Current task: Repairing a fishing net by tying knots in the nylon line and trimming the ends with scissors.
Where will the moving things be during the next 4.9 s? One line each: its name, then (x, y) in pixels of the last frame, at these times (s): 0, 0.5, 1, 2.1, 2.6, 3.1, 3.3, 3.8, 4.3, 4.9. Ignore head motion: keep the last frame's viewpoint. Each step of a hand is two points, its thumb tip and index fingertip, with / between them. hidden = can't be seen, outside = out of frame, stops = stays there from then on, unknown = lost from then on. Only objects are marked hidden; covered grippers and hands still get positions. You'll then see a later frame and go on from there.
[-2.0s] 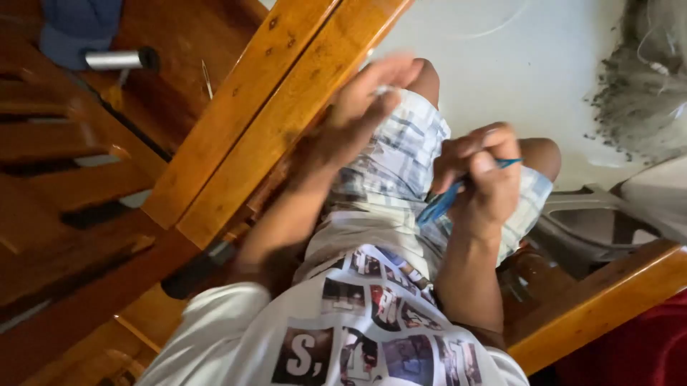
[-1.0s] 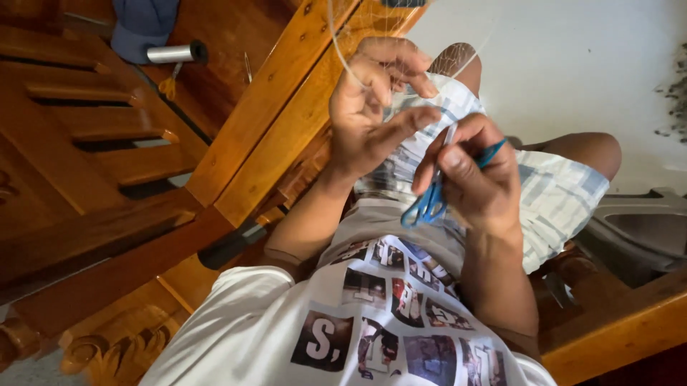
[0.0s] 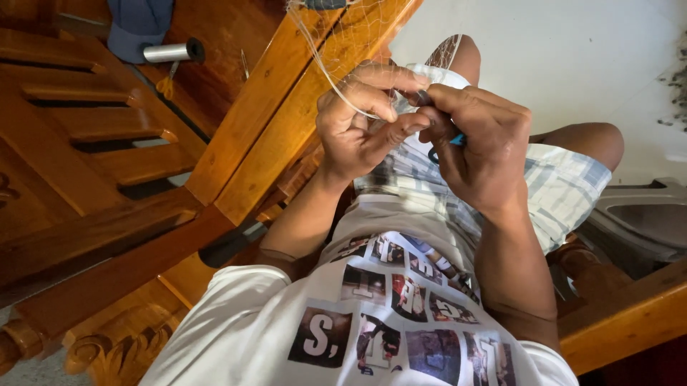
blue-handled scissors: (436, 150) (479, 118) (316, 78) (313, 89) stops
teal netting needle: (457, 139) (542, 107) (349, 45) hidden hidden (577, 64) (571, 61) (472, 114) outside outside
nylon fishing net with weighted line: (386, 75) (331, 60) outside (593, 80) (620, 23) (285, 101) (289, 86) (360, 89) (631, 37) outside
left hand: (419, 126)/(395, 117) (329, 87)/(327, 78) outside (496, 109)/(515, 94) (457, 155)/(472, 98) (133, 87)/(142, 83) (105, 87)/(102, 69) unknown
right hand: (425, 109)/(422, 95) (523, 71)/(509, 85) (327, 40)/(343, 45) outside/(648, 22) outside (604, 23)/(587, 0) (594, 15)/(574, 1) (438, 94)/(435, 34) outside outside

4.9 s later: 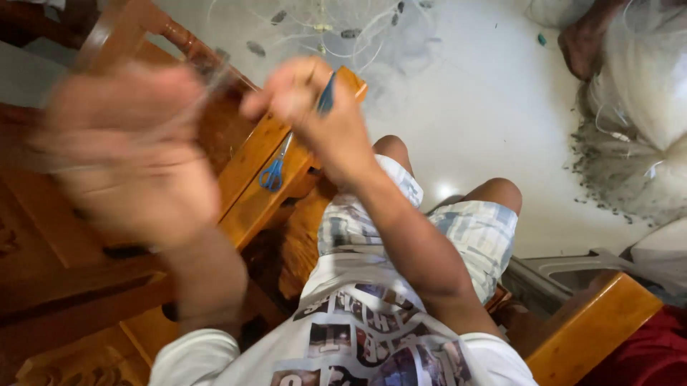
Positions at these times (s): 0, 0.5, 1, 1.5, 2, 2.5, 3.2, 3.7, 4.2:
teal netting needle: (326, 96) (543, 89) (674, 85) (504, 148) (471, 163) (335, 177) (421, 173) (480, 171) (468, 168)
nylon fishing net with weighted line: (215, 91) (268, 81) (300, 74) (327, 147) (305, 136) (274, 125) (175, 130) (303, 156) (294, 156)

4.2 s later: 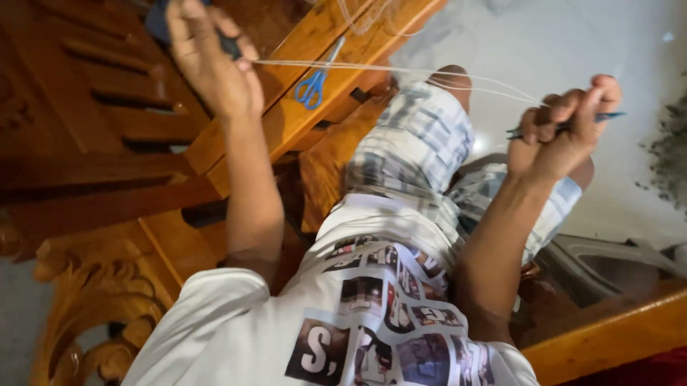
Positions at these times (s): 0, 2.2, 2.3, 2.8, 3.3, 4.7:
blue-handled scissors: (318, 78) (318, 78) (318, 78) (318, 78) hidden (344, 96)
teal netting needle: (566, 124) outside (670, 167) (631, 123) (520, 75) hidden
nylon fishing net with weighted line: (354, 66) (401, 87) (419, 89) (384, 88) (374, 71) (307, 66)
left hand: (193, 9)/(203, 14) (274, 34)/(295, 39) (284, 35)/(307, 42) (372, 66)/(357, 58) (318, 41)/(302, 44) (318, 70)/(301, 68)
right hand: (596, 94)/(592, 89) outside outside outside/(668, 99) (492, 53)/(493, 56) (346, 85)/(361, 66)

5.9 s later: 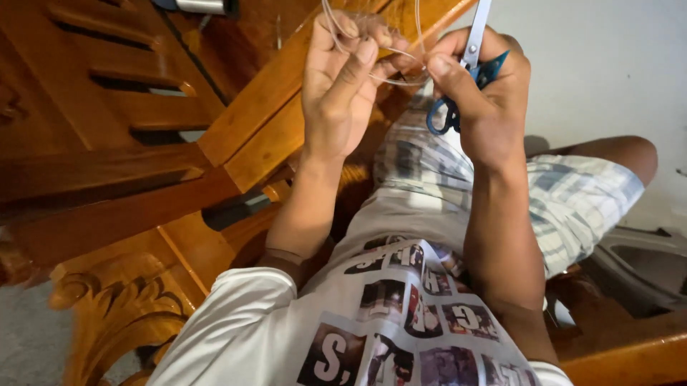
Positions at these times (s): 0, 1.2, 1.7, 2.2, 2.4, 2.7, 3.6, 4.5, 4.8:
blue-handled scissors: (462, 77) (552, 91) (559, 96) (569, 99) (578, 105) (572, 122) (541, 137) (564, 134) (565, 90)
teal netting needle: (488, 71) (546, 101) (544, 99) (549, 107) (559, 110) (581, 149) (526, 136) (564, 122) (558, 50)
nylon fishing net with weighted line: (392, 64) (450, 74) (451, 83) (459, 90) (451, 84) (428, 79) (444, 94) (447, 73) (425, 73)
left hand: (373, 51)/(357, 38) (464, 86)/(452, 73) (452, 91)/(440, 74) (463, 95)/(447, 78) (463, 101)/(445, 77) (450, 104)/(432, 77) (461, 100)/(442, 88) (442, 70)/(425, 56) (425, 67)/(410, 52)
right hand: (434, 56)/(435, 65) (472, 97)/(476, 81) (489, 81)/(484, 90) (496, 84)/(491, 90) (510, 80)/(504, 82) (544, 113)/(536, 96) (476, 105)/(479, 134) (540, 82)/(511, 73) (499, 22)/(484, 13)

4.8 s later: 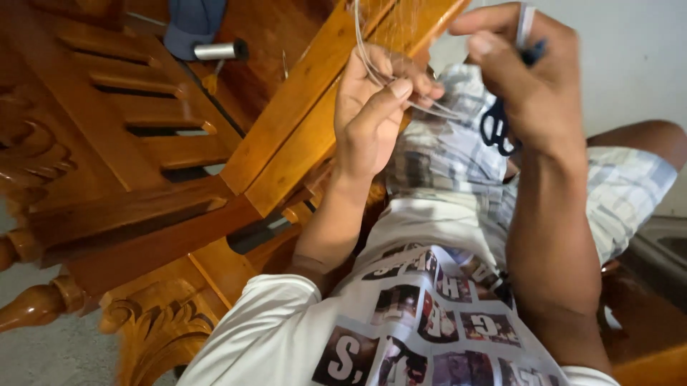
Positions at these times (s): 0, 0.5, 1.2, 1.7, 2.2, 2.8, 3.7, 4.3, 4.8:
blue-handled scissors: (507, 99) (461, 78) (457, 108) (449, 101) (427, 108) (415, 103) (444, 132) (462, 132) (437, 145)
teal netting needle: (532, 54) (483, 18) (479, 90) (473, 82) (459, 69) (432, 51) (467, 97) (485, 100) (458, 114)
nylon fishing net with weighted line: (408, 91) (390, 80) (393, 79) (388, 46) (381, 5) (349, 67) (374, 108) (398, 94) (378, 104)
left hand: (407, 86)/(392, 74) (375, 86)/(359, 74) (382, 61)/(368, 75) (372, 45)/(383, 38) (388, 37)/(376, 32) (331, 64)/(299, 78) (374, 101)/(335, 95) (402, 101)/(346, 86) (361, 121)/(326, 91)
right hand: (471, 37)/(457, 30) (421, 13)/(418, 22) (423, 63)/(426, 67) (423, 55)/(426, 64) (406, 41)/(415, 45) (373, 47)/(375, 52) (414, 94)/(416, 99) (427, 94)/(428, 92) (397, 101)/(402, 99)

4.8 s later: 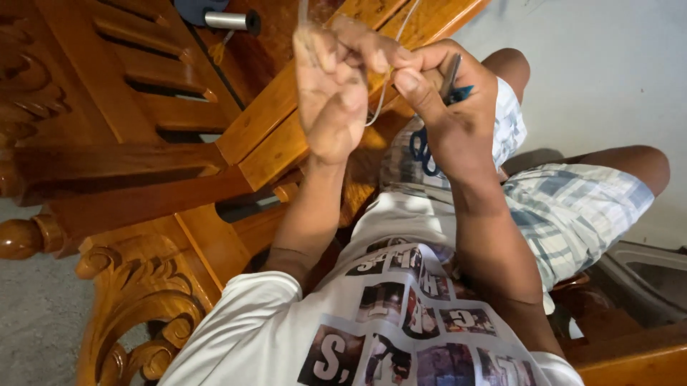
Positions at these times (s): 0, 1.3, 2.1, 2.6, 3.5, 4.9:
blue-handled scissors: (435, 123) (425, 112) (440, 111) (469, 113) hidden (446, 136)
teal netting needle: (459, 94) (448, 83) (469, 70) (476, 120) hidden (469, 143)
nylon fishing net with weighted line: (384, 73) (371, 73) (374, 61) (372, 71) (377, 78) (391, 89)
left hand: (365, 87)/(335, 49) (356, 73)/(325, 60) (385, 71)/(340, 62) (366, 98)/(341, 86) (376, 83)/(353, 61) (422, 96)/(371, 80)
right hand: (403, 74)/(408, 73) (389, 65)/(394, 73) (413, 64)/(413, 72) (408, 90)/(427, 77) (421, 147)/(436, 141) (431, 112)/(432, 98)

